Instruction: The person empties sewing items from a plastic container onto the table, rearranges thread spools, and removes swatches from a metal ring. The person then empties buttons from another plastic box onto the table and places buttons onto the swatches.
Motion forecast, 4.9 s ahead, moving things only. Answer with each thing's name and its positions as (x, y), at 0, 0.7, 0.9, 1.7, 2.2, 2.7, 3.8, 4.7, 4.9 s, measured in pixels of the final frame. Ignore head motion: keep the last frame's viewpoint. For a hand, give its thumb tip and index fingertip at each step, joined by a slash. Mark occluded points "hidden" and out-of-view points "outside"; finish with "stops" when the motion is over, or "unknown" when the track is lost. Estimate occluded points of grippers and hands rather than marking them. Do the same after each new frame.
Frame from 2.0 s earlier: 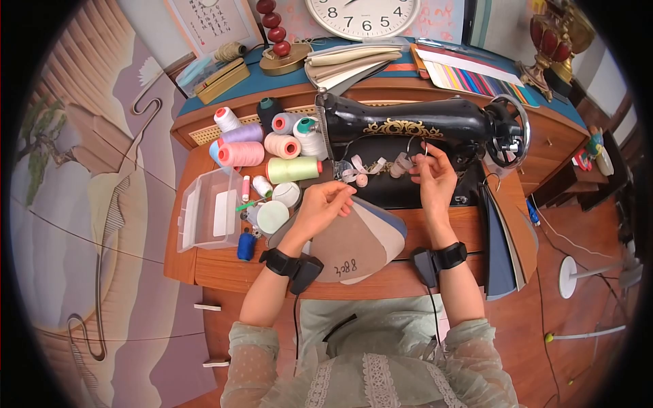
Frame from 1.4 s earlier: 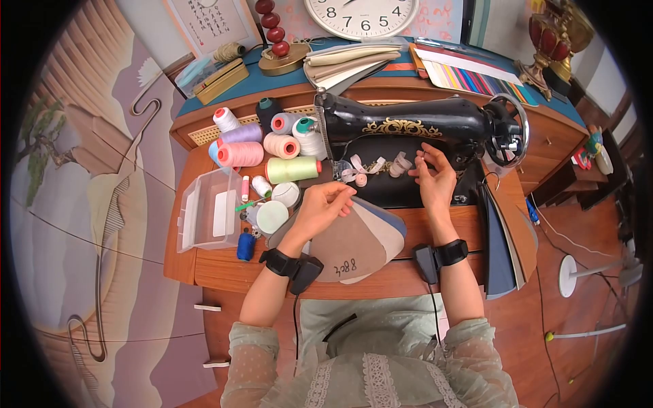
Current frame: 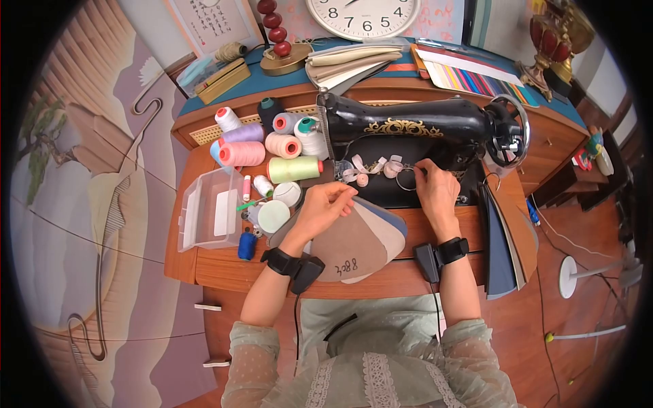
large metal binder ring: (493, 183) (493, 183) (493, 183) (481, 198) (403, 199) (371, 183) (370, 182) (372, 190) (373, 192)
stack of brown and blue leather swatches: (507, 240) (507, 240) (507, 240) (499, 253) (448, 252) (419, 235) (418, 238) stops
left hand: (351, 191)/(356, 195) (351, 191)/(355, 194) (353, 191)/(356, 193) (353, 193)/(356, 195) (367, 205)/(372, 196) (364, 199)/(371, 190) (367, 201)/(369, 190) (376, 215)/(367, 196) (375, 217)/(368, 196)
right hand: (419, 169)/(421, 168) (450, 207)/(460, 206) (508, 197)/(518, 200) (488, 208)/(490, 204) (416, 209)/(422, 205) (387, 190)/(387, 188) (376, 175)/(380, 179) (388, 184)/(383, 182) (389, 187)/(386, 184)

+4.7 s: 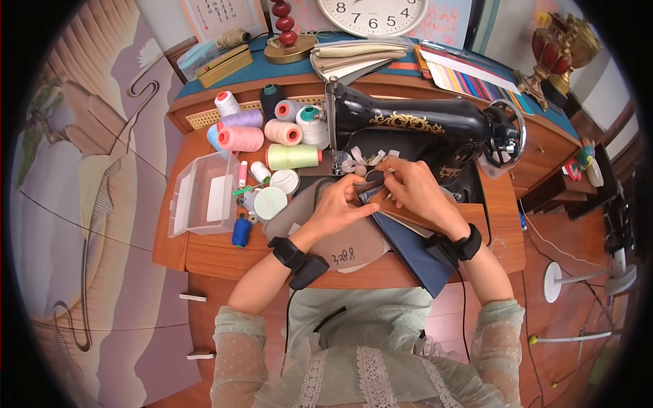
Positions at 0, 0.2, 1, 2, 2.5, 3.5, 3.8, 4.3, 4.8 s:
large metal binder ring: (373, 181) (374, 182) (376, 185) (386, 187) (377, 176) (379, 162) (373, 166) (378, 179) (352, 157)
stack of brown and blue leather swatches: (418, 231) (419, 232) (419, 233) (423, 236) (415, 230) (411, 224) (410, 225) (405, 223) (404, 225)
left hand: (375, 206)/(366, 187) (374, 208)/(367, 187) (375, 210)/(366, 188) (378, 211)/(369, 186) (370, 193)/(365, 176) (366, 193)/(362, 179) (369, 196)/(376, 178) (361, 210)/(363, 203) (337, 178)/(347, 177)
right hand: (390, 175)/(384, 173) (391, 178)/(387, 176) (390, 180)/(381, 173) (402, 181)/(394, 168) (387, 176)/(384, 172) (375, 138)/(377, 153) (374, 143)/(372, 158) (376, 157)/(376, 168) (369, 145)/(363, 156)

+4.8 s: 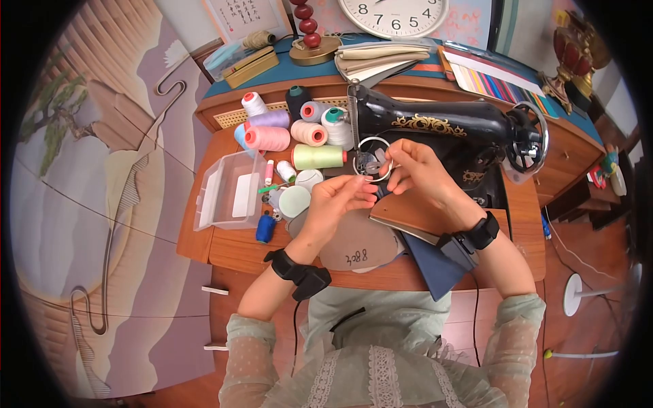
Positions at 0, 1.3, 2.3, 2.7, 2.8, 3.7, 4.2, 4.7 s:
large metal binder ring: (373, 159) (374, 183) (390, 175) (439, 168) (434, 177) stops
stack of brown and blue leather swatches: (424, 226) (424, 226) (424, 226) (434, 226) (436, 225) (430, 226) (431, 227) (445, 254)
clear oval plastic box with hinged lid: (516, 172) (516, 172) (516, 172) (516, 172) (516, 172) (519, 166) (557, 177) (466, 190)
white oval divided tray: hidden hidden hidden hidden hidden hidden (563, 173) (472, 178)
left hand: (358, 179)/(369, 179) (369, 195)/(373, 197) (368, 193)/(372, 188) (385, 210)/(375, 185) (388, 214)/(378, 185) (384, 228)/(381, 192) (388, 226)/(377, 180) (406, 231)/(403, 186)
right hand: (390, 147)/(385, 158) (382, 175)/(381, 171) (397, 163)/(397, 163) (443, 161)/(443, 153) (448, 167)/(445, 156) (518, 161)/(530, 142) (561, 191)/(579, 175) (496, 232)/(507, 154)

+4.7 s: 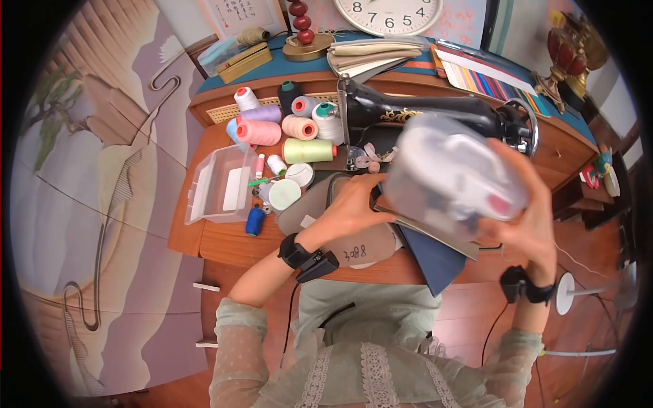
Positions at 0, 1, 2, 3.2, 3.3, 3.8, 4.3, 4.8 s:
stack of brown and blue leather swatches: (434, 245) (431, 244) (431, 244) (439, 231) (444, 233) (483, 232) (473, 224) (483, 223)
clear oval plastic box with hinged lid: (452, 178) (338, 182) (341, 194) (303, 204) stops
white oval divided tray: (459, 168) (342, 165) (348, 182) (305, 192) stops
bunch of black and tan buttons: (441, 212) (345, 205) (350, 214) (307, 224) (308, 223) hidden hidden hidden
small red plastic sewing tool: (498, 204) (374, 184) (379, 199) (335, 207) (335, 206) (335, 209) stops
left hand: (394, 223)/(392, 179) (307, 188)/(310, 167) (321, 203)/(319, 183) (278, 218)/(276, 184) (278, 218)/(276, 185) (278, 221)/(275, 187) (273, 224)/(268, 183) (275, 224)/(270, 180)
right hand: (484, 221)/(494, 145) (358, 202)/(359, 148) (363, 164)/(351, 138) (393, 225)/(381, 180) (399, 222)/(387, 180) (467, 204)/(460, 187) (459, 221)/(450, 164) (410, 218)/(399, 185)

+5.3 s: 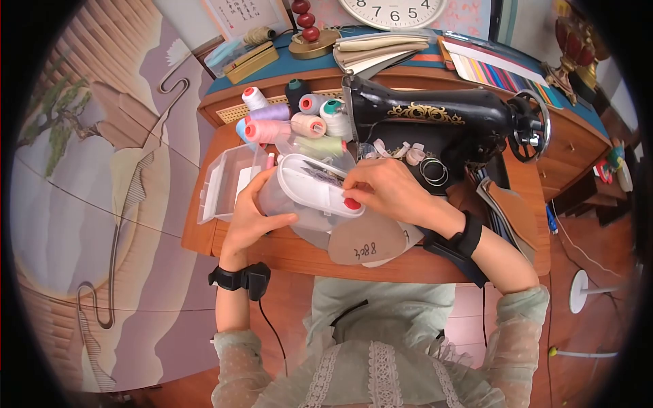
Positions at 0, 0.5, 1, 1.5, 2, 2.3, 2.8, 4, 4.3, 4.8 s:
clear oval plastic box with hinged lid: (311, 198) (316, 194) (306, 189) (307, 187) (304, 188) (303, 189) (304, 191) (303, 193) (304, 191) (318, 176)
white oval divided tray: (319, 186) (338, 170) (391, 170) (394, 169) (389, 179) (398, 162) (427, 154) (434, 152) (424, 166) (415, 182)
bunch of black and tan buttons: hidden (328, 212) (313, 200) (313, 199) (310, 199) (309, 200) (310, 203) (315, 201) (314, 198) (323, 198)
metal thread snips: (326, 174) hidden hidden hidden hidden (384, 181) (384, 181) (384, 181) (384, 181) hidden
small red plastic sewing tool: (352, 203) (370, 192) hidden hidden hidden hidden hidden hidden hidden hidden
left hand: (296, 219)/(283, 169) (300, 213)/(293, 172) (293, 205)/(284, 164) (294, 203)/(283, 162) unknown
right hand: (351, 194)/(352, 188) (368, 182)/(369, 180) (407, 186)/(398, 187) (413, 187)/(404, 186) (415, 186)/(413, 179) (413, 181)/(415, 176) (428, 180)/(431, 178) (454, 170)/(447, 159) (458, 168)/(456, 163) (443, 180)/(443, 180)

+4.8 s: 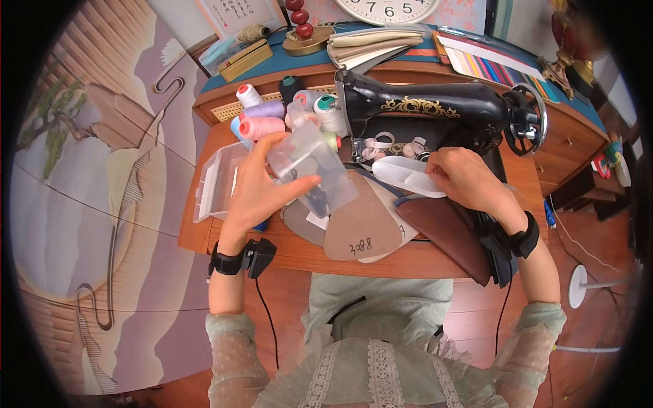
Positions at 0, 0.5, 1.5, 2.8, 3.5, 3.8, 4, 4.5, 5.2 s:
clear oval plastic box with hinged lid: (311, 171) (347, 162) (290, 182) (295, 198) (322, 201) (341, 195) (349, 193) (432, 141) (575, 121)
white oval divided tray: (410, 176) (412, 184) (406, 184) (346, 180) (328, 196) (346, 195) (350, 195) (432, 145) (572, 125)
bunch of black and tan buttons: (316, 194) (328, 193) (353, 192) stops
left hand: (316, 183)/(292, 137) (355, 178)/(334, 129) (292, 193)/(272, 152) (267, 220)/(269, 163) (280, 226)/(285, 170) (306, 233)/(299, 166) (318, 233)/(307, 161) (373, 205)/(356, 121) (309, 188)/(314, 170)
right hand: (438, 174)/(438, 174) (435, 181)/(436, 181) (433, 179)/(434, 181) (393, 194)/(391, 185) (407, 180)/(399, 166) (394, 214)/(408, 140) (401, 201)/(414, 132) (492, 142)/(491, 92) (593, 142)/(601, 133)

